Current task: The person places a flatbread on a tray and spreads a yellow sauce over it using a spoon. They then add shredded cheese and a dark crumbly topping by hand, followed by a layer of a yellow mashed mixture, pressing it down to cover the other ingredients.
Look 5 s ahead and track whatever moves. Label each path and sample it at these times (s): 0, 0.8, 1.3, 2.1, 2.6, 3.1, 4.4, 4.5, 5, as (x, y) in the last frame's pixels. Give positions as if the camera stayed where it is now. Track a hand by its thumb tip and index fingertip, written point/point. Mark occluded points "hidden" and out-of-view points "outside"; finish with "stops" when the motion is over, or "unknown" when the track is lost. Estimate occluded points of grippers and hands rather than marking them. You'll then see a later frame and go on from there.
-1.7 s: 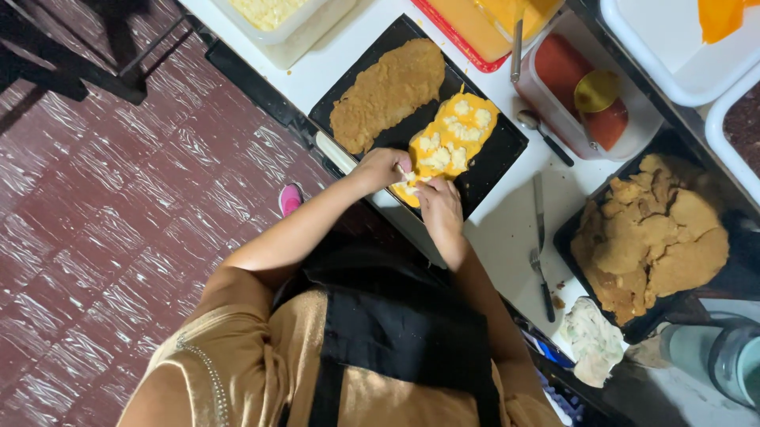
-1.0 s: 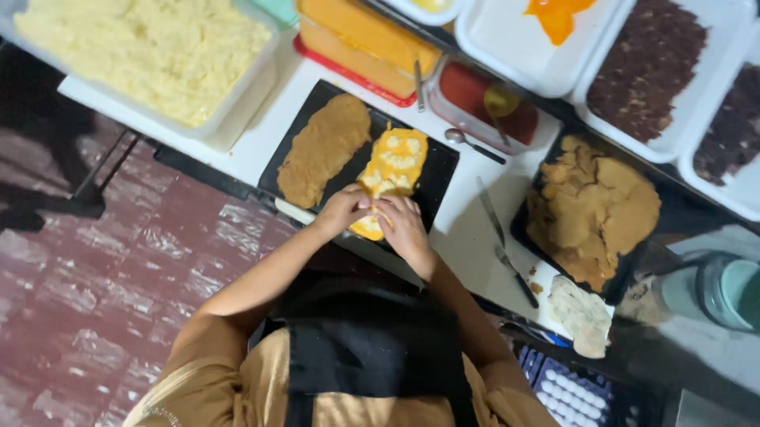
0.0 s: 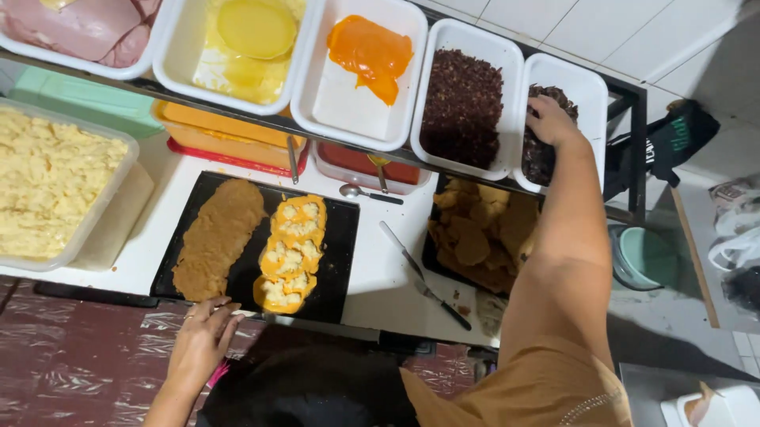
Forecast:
handful of dark topping strips: (544, 109) (577, 95) (296, 267) (287, 239) (285, 244) (287, 254) (292, 245) stops
handful of dark topping strips: hidden hidden hidden hidden hidden hidden (575, 124) (583, 121) (359, 189)
left hand: (239, 319)/(236, 306) (254, 308)/(253, 296) (252, 298)/(246, 288) (268, 292)/(269, 284) (267, 274)/(269, 267) (296, 272)/(289, 265) (301, 280)/(295, 269) (294, 279)/(291, 269) (259, 266)/(256, 259)
right hand: (523, 114)/(518, 103) (565, 87)/(580, 94) (284, 281)/(274, 269) (273, 226)/(270, 223) (278, 235)/(275, 228) (289, 246)/(283, 236) (580, 117)/(584, 114) (588, 116)/(591, 115) (346, 187)/(354, 172)

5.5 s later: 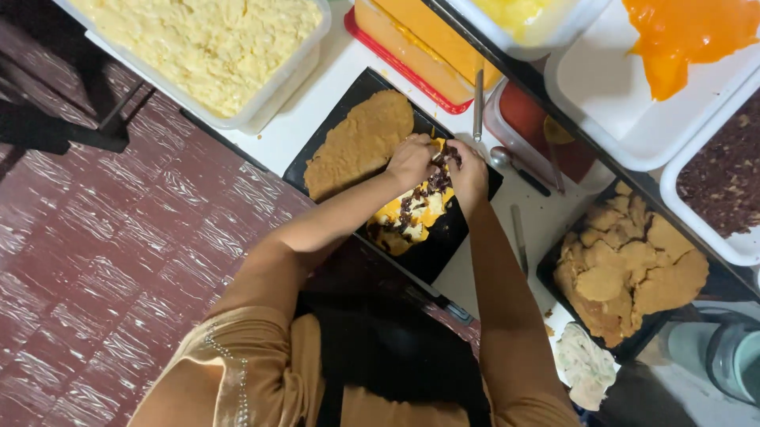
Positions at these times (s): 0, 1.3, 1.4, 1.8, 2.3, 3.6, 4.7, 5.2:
handful of dark topping strips: (442, 164) (418, 194) (420, 192) (427, 180) stops
left hand: (434, 170)/(433, 158) (380, 231)/(385, 221) (385, 237)/(388, 228) (399, 232)/(400, 221) (346, 252)/(347, 239) outside (254, 172)/(262, 150) (308, 241)/(316, 216)
right hand: (446, 157)/(447, 141) (395, 230)/(393, 218) (405, 220)/(402, 212) (424, 206)/(424, 193) (444, 189)/(450, 175) (424, 181)/(438, 148) (721, 123)/outside outside

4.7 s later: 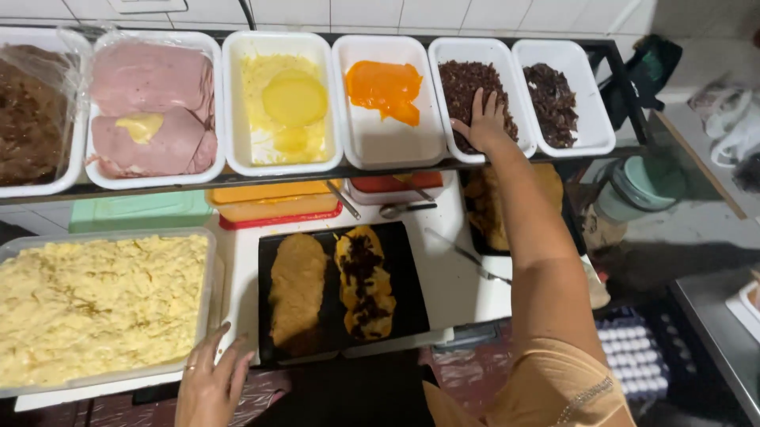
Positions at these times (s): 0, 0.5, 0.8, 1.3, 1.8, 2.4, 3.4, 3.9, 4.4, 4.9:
handful of dark reddish crumbles: (483, 109) (496, 84) (465, 137) (407, 235) (358, 281) (361, 273) stops
left hand: (248, 354)/(242, 336) (315, 362)/(307, 342) (318, 351)/(311, 338) (326, 359)/(319, 348) (314, 378)/(306, 367) (292, 396)/(282, 389) (304, 386)/(295, 376) (319, 372)/(311, 358) (264, 396)/(253, 381) outside
right hand: (452, 119)/(481, 91) (496, 67)/(500, 64) (495, 81)/(488, 90) (401, 222)/(398, 229) (353, 280)/(349, 277) (358, 231)/(355, 231) (381, 250)/(373, 246) (490, 99)/(491, 80) (522, 58)/(518, 55) unknown

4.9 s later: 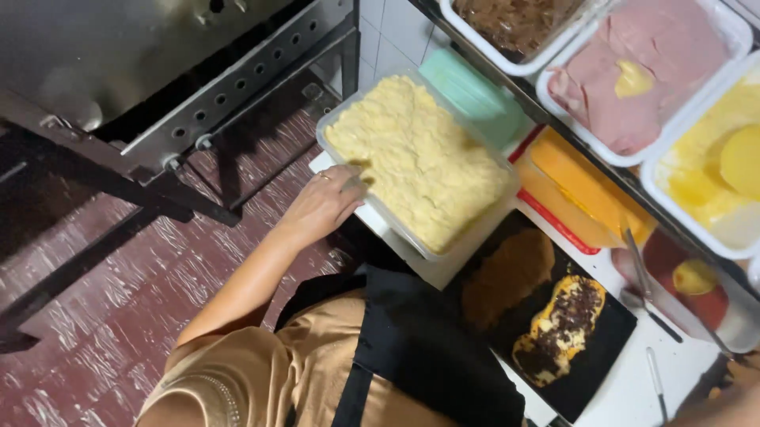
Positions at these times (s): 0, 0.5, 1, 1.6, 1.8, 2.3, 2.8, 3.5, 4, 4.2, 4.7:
clump of pale yellow cheese: hidden (394, 90) (375, 104) (510, 208) (536, 262) (534, 286) (511, 288) (507, 267) (542, 273) (530, 275) (518, 275)
left hand: (371, 203)/(369, 190) (340, 99)/(340, 84) (339, 99)/(339, 86) (490, 201)/(496, 202) (530, 261)/(530, 247) (534, 294)/(531, 277) (523, 279)/(512, 277) (513, 276)/(504, 260) (544, 271)/(540, 266) (537, 271)/(530, 269) (526, 282)/(517, 268)

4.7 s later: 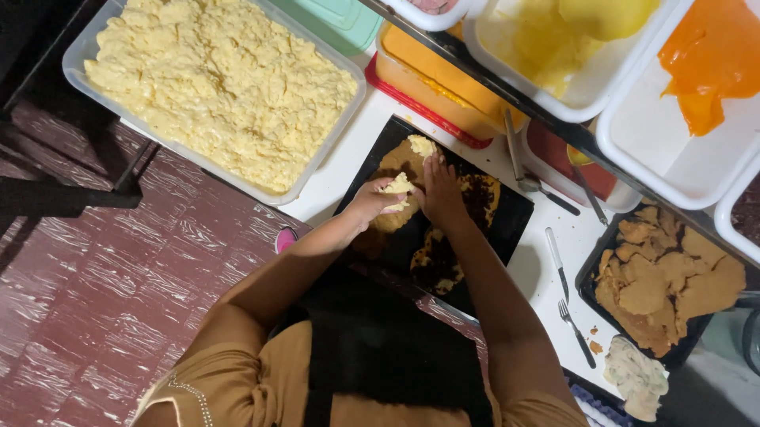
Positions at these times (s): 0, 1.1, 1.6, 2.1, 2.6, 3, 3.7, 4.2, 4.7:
clump of pale yellow cheese: (398, 190) (377, 195) (405, 183) (407, 189) (406, 179) (404, 171) (410, 167) (413, 173) (406, 172)
left hand: (404, 197)/(398, 182) (385, 205)/(379, 188) (412, 195)/(405, 177) (408, 192)/(403, 180) (408, 191)/(403, 178) (397, 193)/(392, 183) (403, 162)/(404, 157) (395, 178)/(397, 170) (388, 203)/(390, 181)
right hand: (416, 185)/(427, 158) (395, 193)/(391, 162) (410, 186)/(415, 174) (416, 192)/(413, 176) (397, 184)/(401, 171) (414, 166)/(418, 153) (408, 189)/(412, 174) (405, 193)/(412, 169) (399, 198)/(403, 169)

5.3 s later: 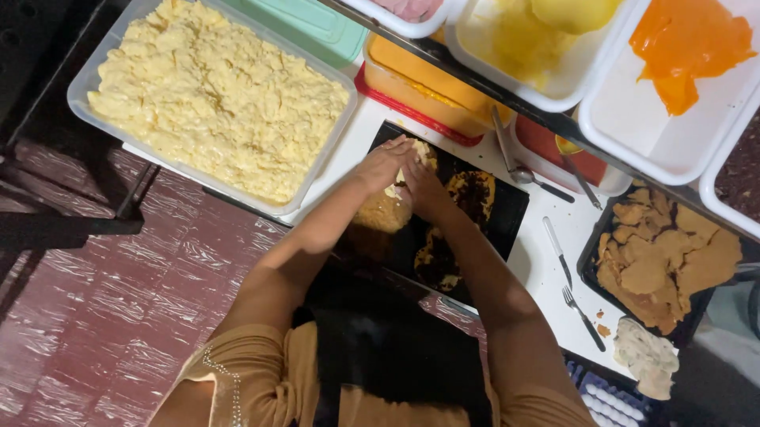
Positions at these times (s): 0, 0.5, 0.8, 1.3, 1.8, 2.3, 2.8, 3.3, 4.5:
clump of pale yellow cheese: hidden hidden hidden (201, 111) (226, 117) (394, 194) (387, 207) (387, 216) (327, 210)
left hand: (405, 163)/(414, 147) (403, 196)/(406, 177) (280, 210)/(279, 188) (178, 140)/(172, 109) (220, 131)/(231, 102) (396, 197)/(394, 188) (383, 211)/(378, 203) (377, 213)/(379, 201) (227, 159)/(221, 132)
right hand: (400, 190)/(402, 169) (410, 198)/(413, 171) (310, 145)/(311, 110) (232, 113)/(248, 102) (245, 118)/(266, 96) (393, 199)/(407, 182) (400, 207)/(402, 202) (391, 232)/(392, 215) (255, 135)/(290, 125)

